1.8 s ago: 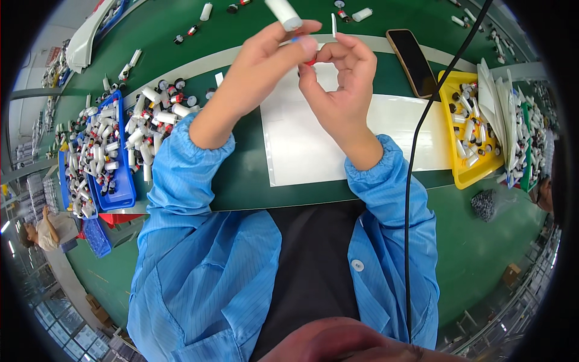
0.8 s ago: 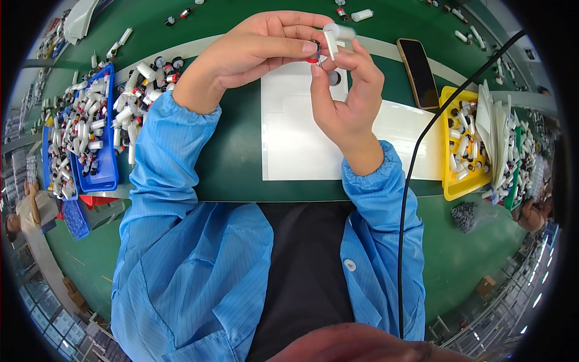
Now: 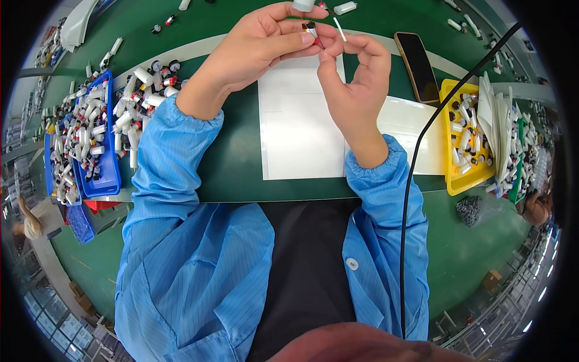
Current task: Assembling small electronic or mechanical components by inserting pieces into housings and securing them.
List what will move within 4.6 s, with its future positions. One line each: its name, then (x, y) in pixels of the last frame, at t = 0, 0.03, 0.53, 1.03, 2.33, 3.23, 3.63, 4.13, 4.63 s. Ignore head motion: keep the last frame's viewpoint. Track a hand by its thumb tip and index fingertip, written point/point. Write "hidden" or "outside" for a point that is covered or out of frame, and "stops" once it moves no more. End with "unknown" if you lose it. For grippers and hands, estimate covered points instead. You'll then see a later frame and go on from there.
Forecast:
white cylinder wired to battery and disc: (304, 5) (301, 5) (316, 12) (324, 19) (126, 34) hidden hidden hidden hidden
white cylinder wired to battery and disc: hidden hidden hidden hidden hidden outside outside (295, 12) (278, 25)
small white adhesive pad: (340, 29) (338, 30) (316, 41) (315, 45) hidden hidden hidden hidden hidden
small white adhesive pad: hidden hidden hidden hidden hidden hidden (355, 34) (356, 16) (355, 20)
left hand: (308, 33)/(322, 19) (308, 29)/(322, 19) (314, 44)/(328, 21) (314, 50)/(330, 28) (131, 28)/(120, 25) outside/(245, 8) (295, 22)/(332, 11) (320, 40)/(344, 18) (325, 41)/(335, 19)
right hand: (322, 60)/(346, 37) (322, 60)/(345, 37) (331, 49)/(331, 40) (329, 47)/(329, 40) (305, 70)/(306, 65) (300, 115)/(308, 96) (306, 66)/(353, 41) (342, 57)/(360, 27) (334, 53)/(356, 29)

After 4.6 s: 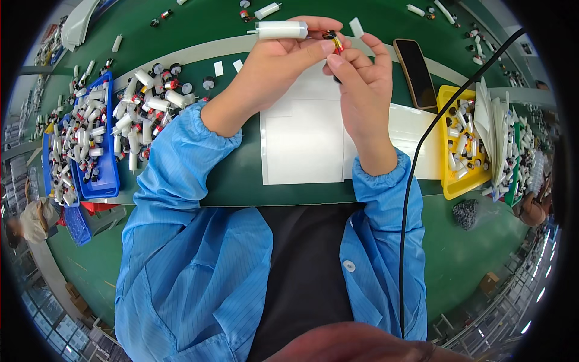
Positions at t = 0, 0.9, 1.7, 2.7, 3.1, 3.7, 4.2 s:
white cylinder wired to battery and disc: (281, 30) (295, 49) (268, 38) hidden hidden hidden hidden
white cylinder wired to battery and disc: hidden hidden hidden hidden outside (296, 12) (300, 21)
small white adhesive pad: (356, 27) (332, 51) hidden hidden hidden hidden hidden
small white adhesive pad: hidden hidden hidden hidden (358, 38) (365, 33) (357, 52)
left hand: (327, 47)/(337, 26) (325, 52)/(340, 35) (286, 31)/(295, 4) outside outside (330, 49)/(336, 24) (328, 51)/(340, 36)
right hand: (336, 59)/(357, 35) (346, 53)/(348, 44) (339, 64)/(331, 55) (299, 113)/(302, 106) (324, 71)/(357, 49) (340, 65)/(367, 44) (367, 65)/(371, 55)

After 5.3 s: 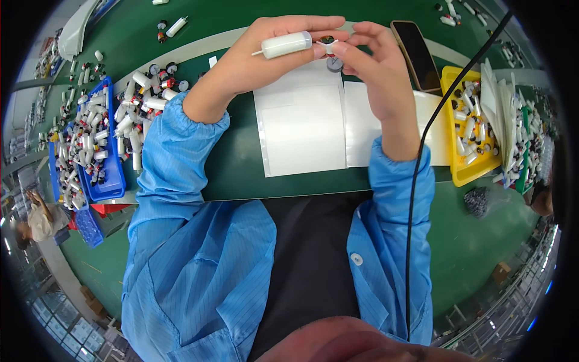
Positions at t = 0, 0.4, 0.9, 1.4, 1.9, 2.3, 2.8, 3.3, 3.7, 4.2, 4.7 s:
white cylinder wired to battery and disc: (287, 44) outside (139, 10) (139, 10) (139, 10) (139, 10) (139, 10) (139, 10) hidden hidden hidden
white cylinder wired to battery and disc: (176, 26) (176, 26) (168, 31) outside (304, 0) outside (284, 17) (292, 28) (294, 34) (282, 26) (139, 36)
small white adhesive pad: hidden hidden hidden hidden (366, 12) (360, 10) (357, 11) (331, 38) (327, 42) (332, 33) hidden
left hand: (325, 53)/(341, 26) (150, 5)/outside (161, 36)/(159, 25) outside (305, 9)/(339, 13) (325, 32)/(331, 9) (317, 23)/(327, 9) (318, 33)/(332, 21) (321, 43)/(334, 30) (316, 29)/(326, 13) (134, 36)/(130, 26)
right hand: (339, 45)/(339, 34) (309, 90)/(306, 82) (307, 101)/(306, 91) (328, 75)/(337, 59) (331, 50)/(364, 24) (329, 49)/(360, 21) (337, 45)/(359, 25) (345, 41)/(343, 34) (338, 42)/(339, 37) (347, 34)/(332, 24) (317, 100)/(312, 90)

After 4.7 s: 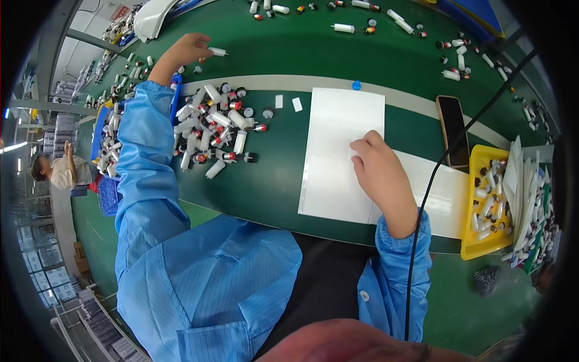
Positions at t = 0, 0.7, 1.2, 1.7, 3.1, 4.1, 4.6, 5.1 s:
white cylinder wired to battery and disc: hidden (245, 27) (334, 119) (381, 88) (359, 63) (376, 97) (344, 98) (217, 46)
small white adhesive pad: hidden hidden (401, 81) (405, 89) (412, 89) (377, 116) (375, 106) hidden
left hand: (212, 49)/(210, 37) (245, 2)/(248, 7) (366, 100)/(375, 99) (368, 107)/(378, 99) (370, 94)/(382, 68) (374, 118)/(395, 98) (371, 99)/(383, 91) (216, 44)/(219, 30)
right hand: (359, 159)/(358, 149) (357, 157)/(362, 137) (367, 131)/(395, 94) (401, 114)/(404, 95) (386, 116)/(414, 96) (387, 118)/(387, 111) (389, 116)/(384, 112) (361, 163)/(360, 146)

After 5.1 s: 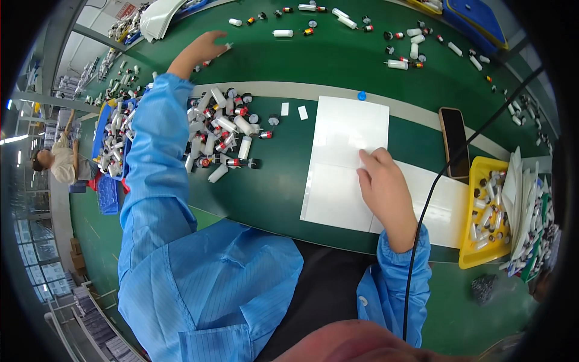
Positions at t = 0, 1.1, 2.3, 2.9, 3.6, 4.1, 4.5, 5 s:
white cylinder wired to battery and disc: (223, 49) (207, 65) stops
white cylinder wired to battery and disc: (283, 33) (329, 65) (363, 74) (362, 78) (370, 96) (370, 94) (375, 99) (373, 101)
small white adhesive pad: hidden hidden (410, 109) (417, 111) (387, 127) (392, 127) (385, 127) (394, 129)
left hand: (223, 47)/(226, 32) (324, 39)/(346, 64) (380, 119)/(391, 98) (381, 109)/(391, 97) (381, 125)/(393, 114) (380, 124)/(392, 114) (381, 129)/(392, 118) (380, 124)/(390, 112)
right hand: (363, 172)/(364, 155) (369, 165)/(364, 150) (387, 135)/(412, 116) (400, 133)/(420, 120) (402, 133)/(398, 127) (408, 132)/(401, 126) (395, 131)/(395, 124) (405, 124)/(392, 111)

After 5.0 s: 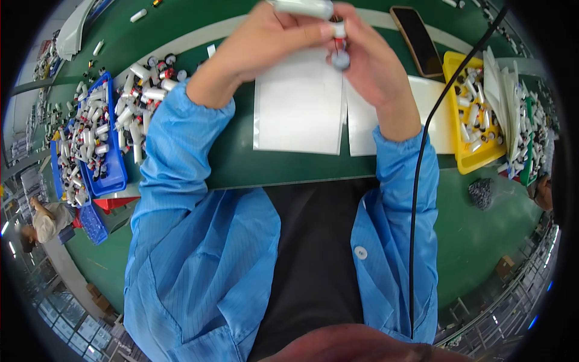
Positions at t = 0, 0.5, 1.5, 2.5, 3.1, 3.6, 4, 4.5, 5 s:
white cylinder wired to battery and disc: (303, 6) (136, 35) (107, 46) stops
white cylinder wired to battery and disc: hidden outside outside outside (294, 6) (288, 22) (264, 54) (107, 48) (107, 48)
white cylinder wired to battery and disc: hidden hidden hidden (184, 3) (184, 3) (184, 3) (184, 3) (184, 3) outside
small white adhesive pad: hidden hidden outside (346, 10) (321, 25) (328, 29) hidden hidden hidden
left hand: (318, 28)/(328, 14) (127, 37)/(126, 32) outside (307, 2)/outside (317, 24)/(331, 10) (320, 32)/(336, 13) (248, 33)/(258, 11) (173, 12)/(165, 4) outside
right hand: (350, 21)/(330, 13) (338, 87)/(330, 72) (306, 45)/(335, 11) (353, 21)/(360, 11) (333, 24)/(333, 19) (329, 31)/(333, 11) (344, 62)/(340, 47) (346, 85)/(342, 71) (342, 90)/(345, 80)

